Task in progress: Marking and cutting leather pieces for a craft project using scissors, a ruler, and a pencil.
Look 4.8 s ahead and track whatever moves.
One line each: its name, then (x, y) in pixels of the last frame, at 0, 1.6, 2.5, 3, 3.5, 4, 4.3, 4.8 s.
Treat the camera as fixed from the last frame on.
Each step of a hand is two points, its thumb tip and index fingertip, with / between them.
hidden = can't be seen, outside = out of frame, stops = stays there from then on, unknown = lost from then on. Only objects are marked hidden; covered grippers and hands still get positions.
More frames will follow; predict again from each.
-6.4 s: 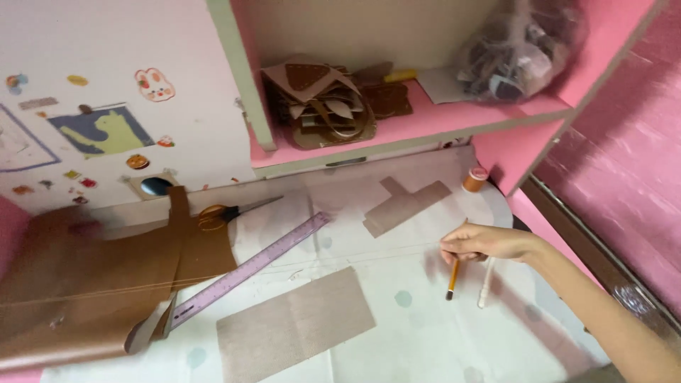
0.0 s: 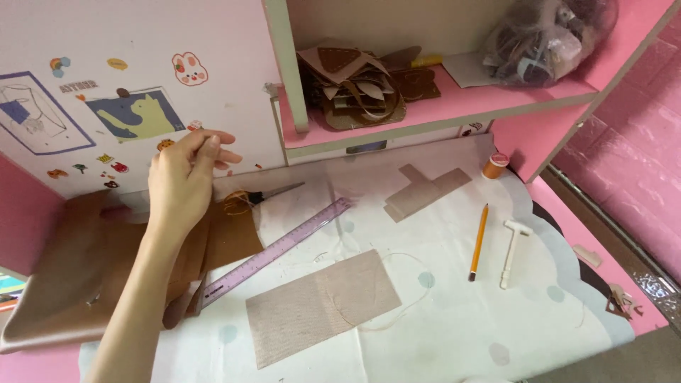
purple plastic ruler: (275, 252) (275, 252) (275, 252) (275, 252) (275, 252) (275, 252) (288, 246) (281, 255)
needle with tan thread: (346, 317) (347, 307) (199, 237) (148, 287) (157, 284) (185, 285) stops
left hand: (211, 141)/(232, 144) (242, 166)/(264, 173) unknown

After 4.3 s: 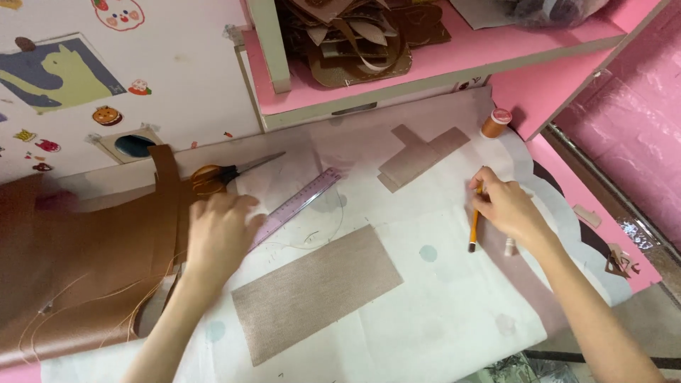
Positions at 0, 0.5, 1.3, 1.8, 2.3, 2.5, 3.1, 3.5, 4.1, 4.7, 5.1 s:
purple plastic ruler: (266, 227) (258, 236) (287, 332) (303, 333) (318, 334) (319, 333) (329, 330) (329, 329) (304, 342) (245, 365) (233, 366)
yellow pencil: (475, 215) (480, 205) (374, 256) (353, 228) (413, 244) (423, 238) (373, 276) (391, 259) (372, 267) (397, 260) (378, 267)
needle with tan thread: (133, 289) (133, 289) (133, 289) (133, 289) (133, 289) (133, 289) (133, 289) (133, 289) (161, 279) (156, 281) (153, 276)
left hand: (262, 217)/(258, 206) (279, 212)/(336, 171) outside/(312, 369) unknown
right hand: (477, 197)/(477, 192) (493, 213)/(490, 203) (349, 262)/(352, 252) (333, 206)/(339, 217) (412, 191)/(397, 167) (418, 179)/(389, 173) (347, 288)/(351, 278) (366, 254)/(360, 257) (348, 263)/(339, 250) (373, 258)/(390, 250) (362, 292)/(383, 259)

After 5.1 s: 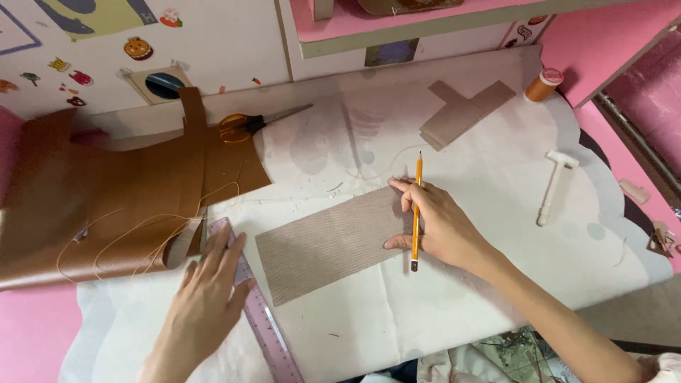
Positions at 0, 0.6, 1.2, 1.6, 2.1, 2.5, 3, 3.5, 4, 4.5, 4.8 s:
purple plastic ruler: (256, 305) (258, 299) (258, 299) (258, 299) (244, 290) (243, 318) (336, 278) (343, 275) stops
yellow pencil: (416, 211) (417, 210) (417, 210) (464, 192) (403, 260) (436, 236) (436, 246) (425, 251) (423, 248) (391, 212) (383, 227)
left hand: (253, 278)/(239, 233) (291, 261)/(271, 235) (279, 262)/(287, 261) (253, 274)/(243, 244) (269, 315)/(241, 250) (286, 346)/(283, 329) (336, 314)/(358, 295) (333, 269)/(312, 215) (341, 271)/(320, 218) stops
right hand: (387, 248)/(411, 216) (387, 247)/(393, 195) (385, 248)/(410, 216) (429, 199)/(459, 197) (372, 264)/(367, 238) (406, 227)/(425, 243) (412, 238)/(431, 252) (397, 249)/(419, 254) (394, 247)/(411, 250) (343, 213)/(349, 210) (338, 220)/(354, 226)

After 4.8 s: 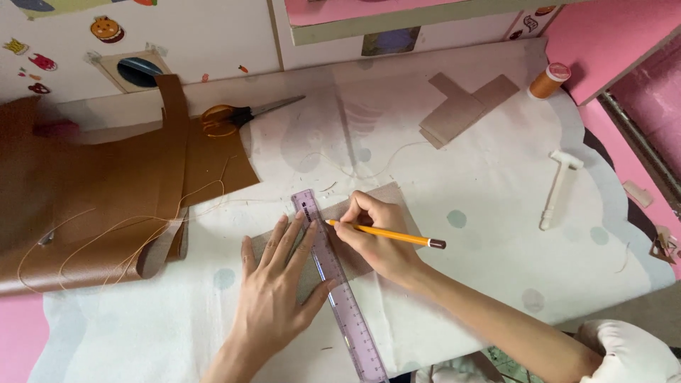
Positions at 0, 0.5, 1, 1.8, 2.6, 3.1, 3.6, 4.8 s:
yellow pencil: (385, 233) (380, 237) (401, 285) (424, 270) (391, 230) (388, 232) (385, 236) (384, 239)
right hand: (336, 224)/(354, 232) (335, 227)/(356, 234) (349, 267)/(370, 275) (374, 231)/(364, 232) (340, 223)/(360, 227) stops

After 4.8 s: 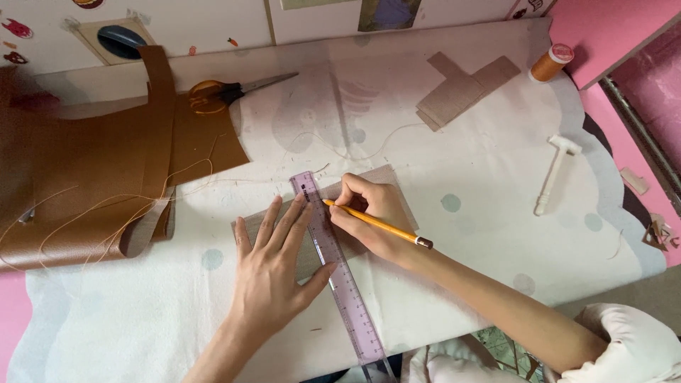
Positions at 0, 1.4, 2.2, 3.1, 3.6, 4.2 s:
purple plastic ruler: (336, 266) (336, 266) (224, 288) (192, 283) stops
yellow pencil: (378, 222) (417, 259) (494, 177) (500, 177) stops
rectangular beige-backed leather piece: (333, 223) (333, 223) (333, 223) (316, 230) (300, 229) (318, 215)
left hand: (335, 264)/(310, 204) (337, 265)/(309, 205) (232, 268)/(226, 233) (217, 214)/(239, 216) (260, 227)/(293, 215) (297, 260)/(269, 211)
right hand: (332, 211)/(353, 216) (364, 264)/(385, 265) (487, 152)/(465, 142) (322, 209)/(319, 212) (316, 204)/(309, 211) (329, 218)/(313, 202)

